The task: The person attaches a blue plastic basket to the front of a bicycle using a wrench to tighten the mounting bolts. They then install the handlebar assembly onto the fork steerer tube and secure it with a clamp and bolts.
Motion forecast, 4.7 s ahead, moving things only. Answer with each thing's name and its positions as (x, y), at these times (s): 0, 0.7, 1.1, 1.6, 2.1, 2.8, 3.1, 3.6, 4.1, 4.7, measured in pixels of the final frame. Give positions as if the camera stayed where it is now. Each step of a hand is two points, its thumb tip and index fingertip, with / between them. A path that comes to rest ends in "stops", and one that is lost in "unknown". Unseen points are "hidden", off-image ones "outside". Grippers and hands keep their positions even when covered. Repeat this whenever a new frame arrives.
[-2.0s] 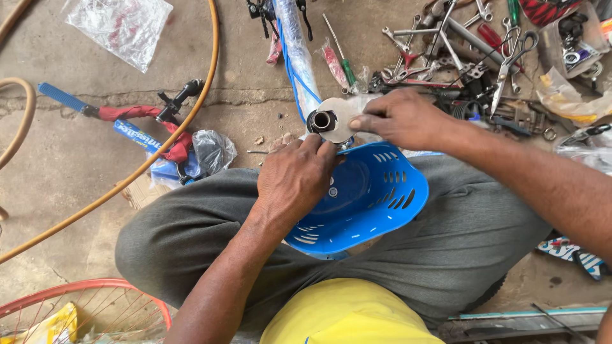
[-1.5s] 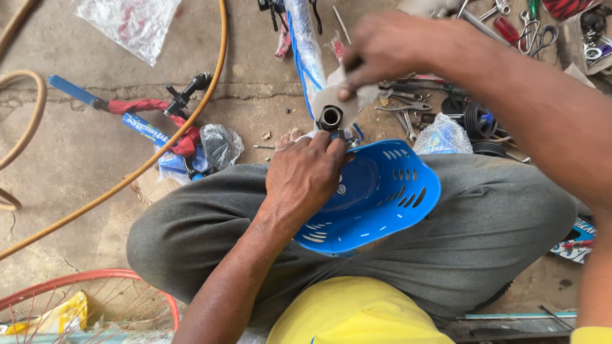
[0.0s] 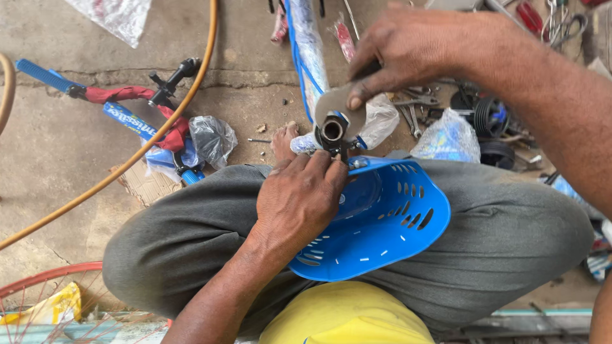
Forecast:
large silver double-ended wrench: (397, 53) (413, 110) (373, 57) (407, 68) (423, 129) (417, 122) (392, 57) (422, 115) (384, 62) (368, 64)
left hand: (343, 181)/(333, 173) (337, 178)/(334, 166) (338, 179)/(332, 171) (337, 179)/(334, 167) (339, 180)/(336, 167) (346, 181)/(335, 174) (343, 185)/(336, 178) (346, 187)/(334, 179) (356, 194)/(338, 183) (356, 196)/(336, 186)
right hand: (355, 108)/(357, 85) (366, 135)/(381, 121) (354, 107)/(361, 86) (358, 125)/(372, 105) (370, 139)/(391, 135) (363, 133)/(380, 126) (354, 118)/(363, 92) (354, 133)/(369, 112) (346, 126)/(348, 100) (342, 130)/(340, 102)

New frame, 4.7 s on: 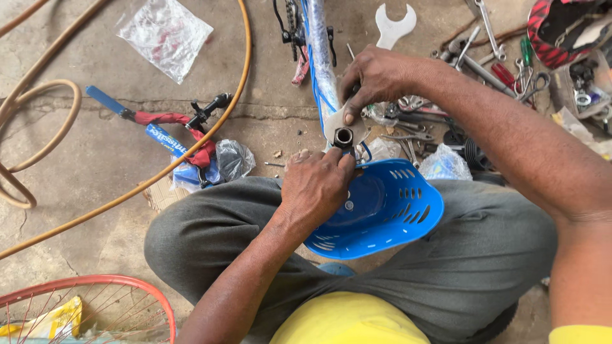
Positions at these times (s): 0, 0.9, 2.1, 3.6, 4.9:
large silver double-ended wrench: (368, 76) (383, 91) (420, 117) (433, 124) (390, 85)
left hand: (359, 174)/(343, 167) (365, 179)/(349, 173) (369, 185)/(351, 175) (364, 185)/(341, 163) (355, 168)/(348, 171)
right hand: (349, 124)/(347, 107) (373, 125)/(374, 97) (391, 139)/(402, 117) (412, 122)/(417, 118) (372, 123)/(368, 86)

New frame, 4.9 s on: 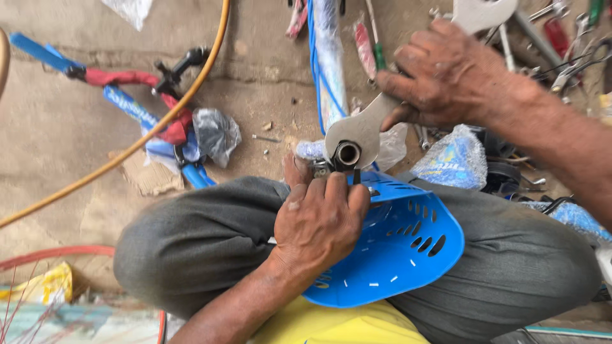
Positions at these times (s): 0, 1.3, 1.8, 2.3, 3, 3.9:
large silver double-ended wrench: (416, 76) (440, 109) (434, 129) (406, 137) (388, 127) (388, 127)
handlebar with blue grips and pad: (134, 100) (134, 100) (134, 100) (134, 100) (136, 105) (173, 109)
left hand: (357, 201)/(347, 204) (372, 212)/(344, 201) (372, 232)/(349, 209) (285, 133)/(278, 136) (170, 139)/(163, 155) (177, 103)/(158, 81)
right hand: (385, 132)/(386, 79) (392, 149)/(405, 108) (404, 131)/(414, 105) (406, 137)/(408, 115) (419, 129)/(429, 101) (440, 129)/(455, 106)

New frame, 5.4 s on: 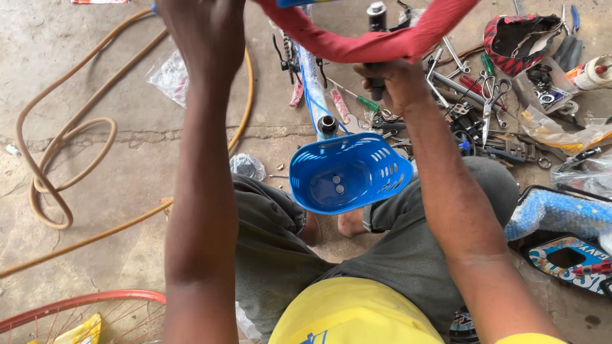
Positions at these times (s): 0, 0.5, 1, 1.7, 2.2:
handlebar with blue grips and pad: (354, 14) (345, 39) (346, 66) (345, 69) (345, 61)
right hand: (357, 71)/(361, 57) (328, 86)/(329, 83) (338, 102)/(325, 95) (330, 107)/(330, 106) (329, 118)/(326, 111)

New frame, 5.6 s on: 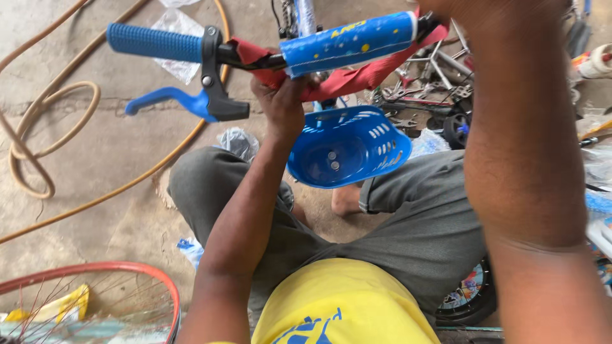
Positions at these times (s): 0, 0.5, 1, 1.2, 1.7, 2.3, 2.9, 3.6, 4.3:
handlebar with blue grips and pad: (349, 45) (347, 47) (342, 49) (338, 57) (339, 56) (344, 58) (342, 58) (341, 59) (332, 67)
left hand: (299, 70)/(301, 69) (301, 73)/(307, 72) (298, 75)/(302, 72) (300, 78)/(300, 72) (295, 76)/(295, 71) (292, 67)/(288, 57) (297, 71)/(290, 59) (297, 66)/(289, 58) (302, 85)/(297, 81)

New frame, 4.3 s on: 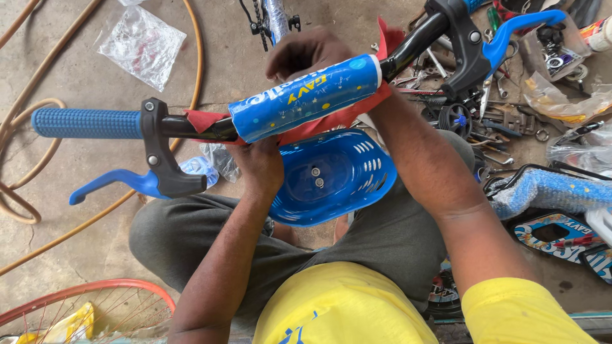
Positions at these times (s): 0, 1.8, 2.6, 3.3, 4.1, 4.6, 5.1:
handlebar with blue grips and pad: (306, 98) (177, 93) (227, 135) (226, 130) (237, 128) (246, 121) (247, 127)
blue plastic-wrapped bicycle frame: (276, 21) outside (358, 23) (356, 26) (345, 26) (360, 26) (366, 34)
blue plastic basket: (330, 178) (186, 170) (172, 142) (175, 144) (175, 139) (186, 145) (191, 152)
left hand: (274, 119)/(268, 115) (136, 76)/(137, 65) (207, 59)/(181, 43) (204, 50)/(193, 44) (213, 48)/(193, 33) (224, 50)/(230, 36) (248, 50)/(239, 53)

